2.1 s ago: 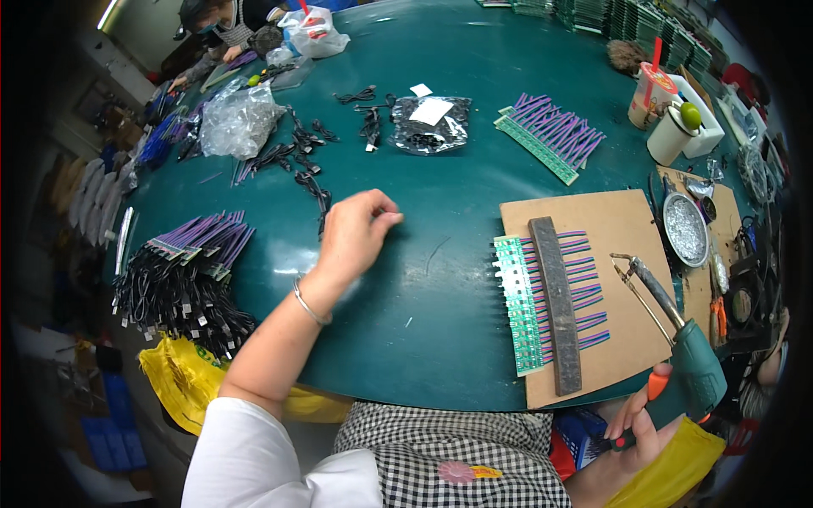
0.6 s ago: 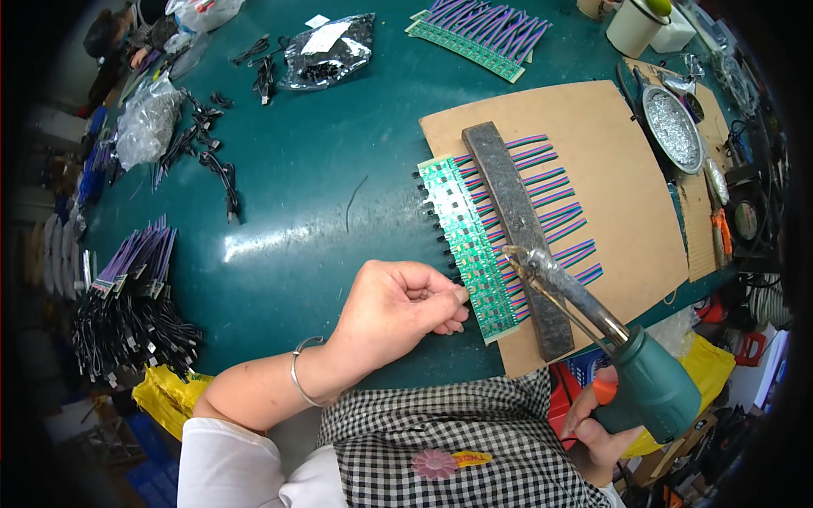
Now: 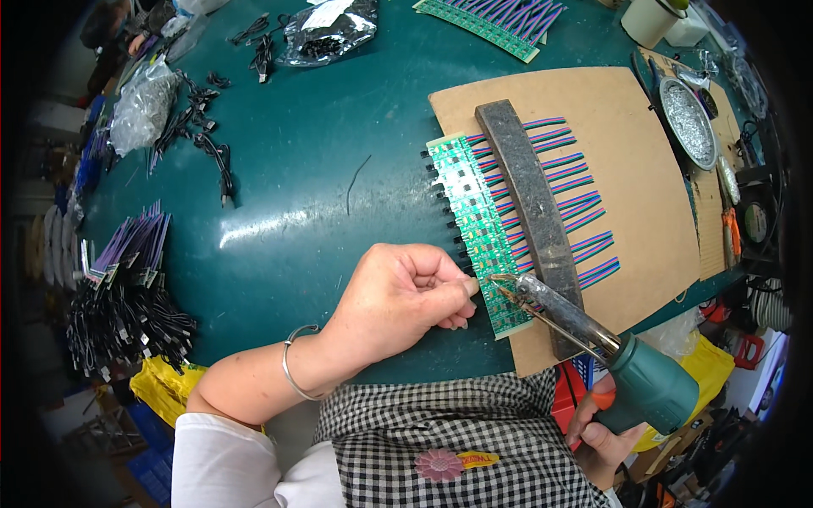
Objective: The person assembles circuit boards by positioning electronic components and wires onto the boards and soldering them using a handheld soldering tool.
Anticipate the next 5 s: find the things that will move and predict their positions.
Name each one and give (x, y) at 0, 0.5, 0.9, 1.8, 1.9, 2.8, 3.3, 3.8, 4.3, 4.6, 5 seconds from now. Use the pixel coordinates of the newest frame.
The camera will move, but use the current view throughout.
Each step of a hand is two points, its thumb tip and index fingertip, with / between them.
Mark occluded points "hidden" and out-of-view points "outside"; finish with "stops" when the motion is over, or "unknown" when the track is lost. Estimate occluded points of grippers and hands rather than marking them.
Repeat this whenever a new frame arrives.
green soldering gun: (642, 371) (635, 371) (643, 367) (637, 364) (638, 372) (764, 262) (747, 279) (740, 283) (733, 297) (729, 305) (658, 316)
bunch of small black components: hidden hidden hidden hidden hidden hidden hidden hidden (345, 92) (328, 118) (328, 118)
small black electronic component: hidden hidden hidden hidden hidden hidden hidden hidden hidden (328, 127) (492, 399)
right hand: (589, 423)/(607, 377) (580, 422)/(600, 392) (588, 424)/(604, 379) (584, 422)/(600, 382) (585, 425)/(604, 390) (740, 283)/(742, 247) (719, 306)/(725, 272) (707, 320)/(717, 283) (688, 347)/(704, 297) (676, 368)/(697, 307) (584, 408)/(616, 321)

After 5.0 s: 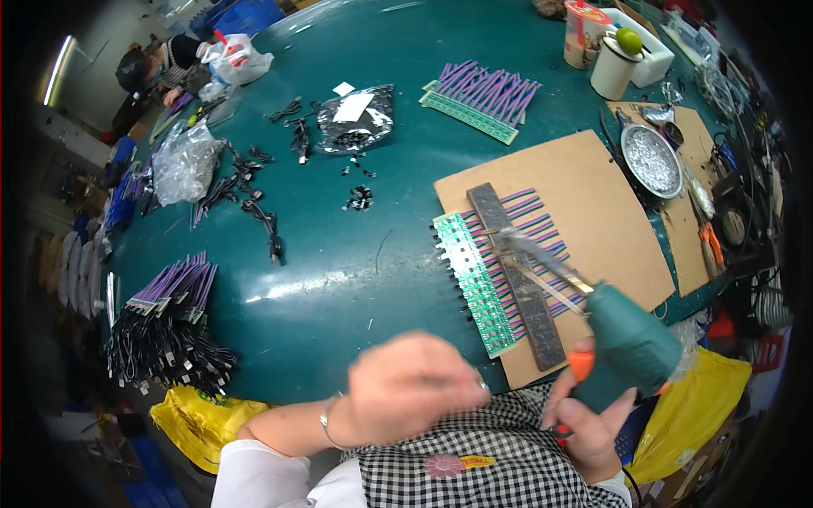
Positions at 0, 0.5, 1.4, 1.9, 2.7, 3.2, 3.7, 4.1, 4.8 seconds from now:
green soldering gun: (617, 325) (593, 344) (628, 378) (618, 392) (623, 385) (629, 387) (636, 385) (659, 366) (724, 253)
small black electronic component: (485, 391) (520, 420) (478, 329) (478, 329) (480, 329) (480, 331) (481, 331) (480, 329) (468, 329)
left hand: (466, 399)/(482, 390) (506, 424)/(512, 411) (475, 330)/(474, 342) (474, 329)/(471, 340) (477, 330)/(474, 342) (477, 331)/(473, 343) (477, 331)/(473, 342) (476, 330)/(474, 341) (465, 328)/(466, 336)
right hand: (562, 401)/(586, 336) (527, 424)/(556, 361) (588, 430)/(606, 382) (576, 438)/(595, 397) (580, 431)/(595, 399) (585, 435)/(601, 403) (592, 436)/(605, 396) (613, 425)/(626, 373) (690, 279)/(698, 258)

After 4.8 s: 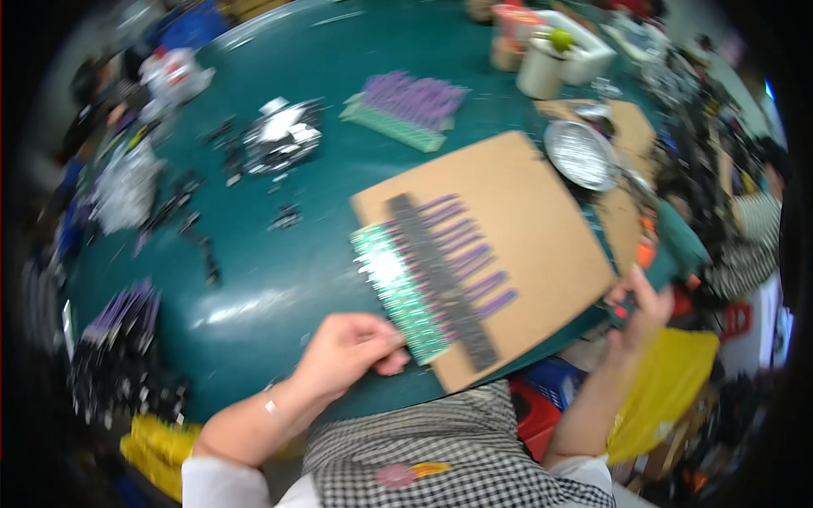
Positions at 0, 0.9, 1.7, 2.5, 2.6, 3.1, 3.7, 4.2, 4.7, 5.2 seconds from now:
green soldering gun: (671, 239) (639, 303) (549, 322) (552, 341) (578, 342) (591, 392) (569, 390) (574, 389) (585, 387) (584, 391)
small black electronic component: hidden (272, 229) (493, 418) (434, 372) (428, 367) (420, 345) stops
left hand: (400, 336)/(404, 344) (268, 232)/(262, 230) (476, 432)/(488, 419) (439, 399)/(443, 395) (418, 372)/(423, 374) (415, 347)/(413, 359) stops
right hand: (635, 268)/(643, 247) (589, 374)/(609, 314) (494, 413)/(523, 342) (492, 406)/(520, 349) (519, 404)/(544, 349) (555, 441)/(565, 397) (537, 436)/(549, 406) (541, 437)/(551, 403) (545, 437)/(556, 406) (548, 438)/(557, 400)

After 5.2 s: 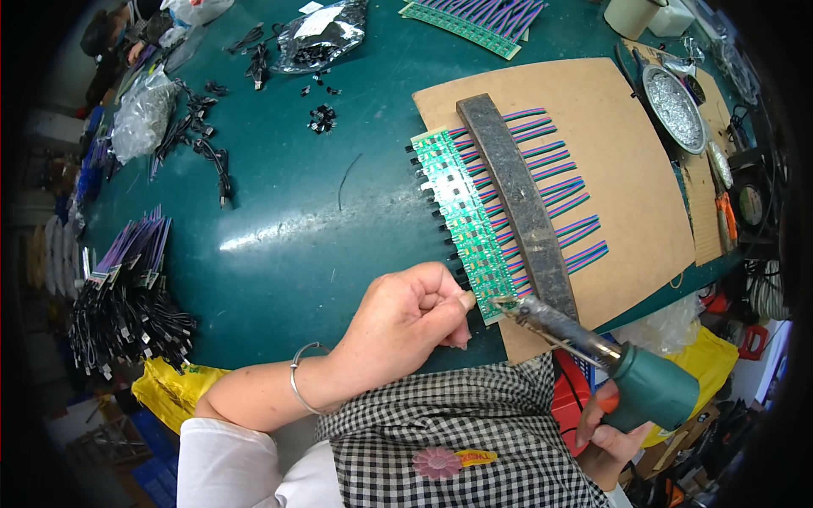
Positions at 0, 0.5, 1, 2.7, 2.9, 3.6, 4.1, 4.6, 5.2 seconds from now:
green soldering gun: (643, 377) (730, 300) (750, 226) (734, 338) (730, 337) (719, 292) (707, 298) (609, 328) (601, 332)
small black electronic component: (475, 297) (469, 294) (455, 295) hidden hidden hidden hidden hidden hidden
small black electronic component: hidden hidden hidden hidden hidden (329, 131) (364, 193) (521, 412) (512, 409)
left hand: (467, 298)/(460, 313) (465, 293)/(461, 307) (442, 293)/(441, 305) (666, 137)/(670, 130) (644, 109)/(650, 100) (321, 134)/(312, 127) (356, 195)/(339, 196) (491, 436)/(511, 411) (495, 415)/(497, 404)
right hand: (596, 427)/(610, 381) (693, 362)/(696, 302) (720, 246)/(721, 226) (702, 362)/(711, 325) (697, 361)/(706, 325) (671, 345)/(686, 293) (650, 361)/(669, 300) (520, 419)/(564, 346) (515, 410)/(550, 343)

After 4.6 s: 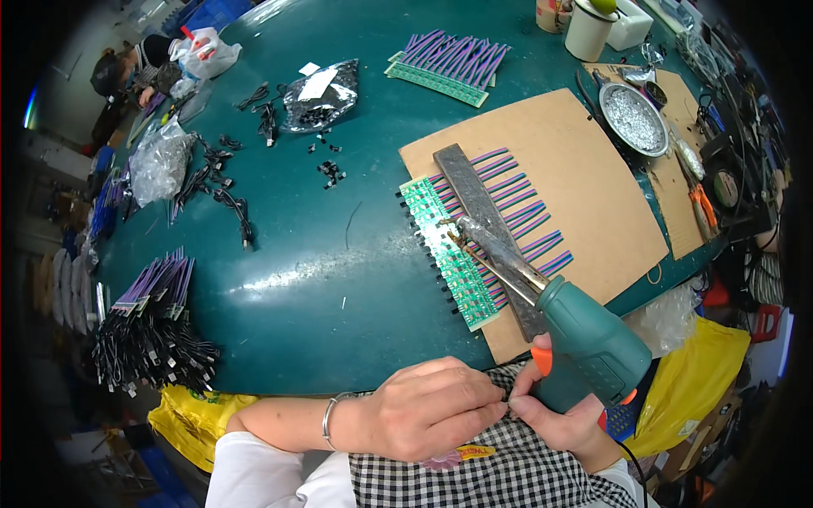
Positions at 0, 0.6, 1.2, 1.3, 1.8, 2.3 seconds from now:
green soldering gun: (578, 324) (573, 329) (633, 372) (630, 375) (618, 377) (618, 374)
small black electronic component: (507, 403) (500, 402) (468, 323) (468, 324) (469, 323) hidden
left hand: (482, 425)/(496, 400) (486, 408)/(486, 398) (462, 326)/(459, 335) stops
right hand: (510, 412)/(537, 342) (506, 406)/(526, 342) (586, 422)/(601, 374) (585, 426)/(599, 380) (576, 424)/(592, 392) (579, 421)/(593, 387)

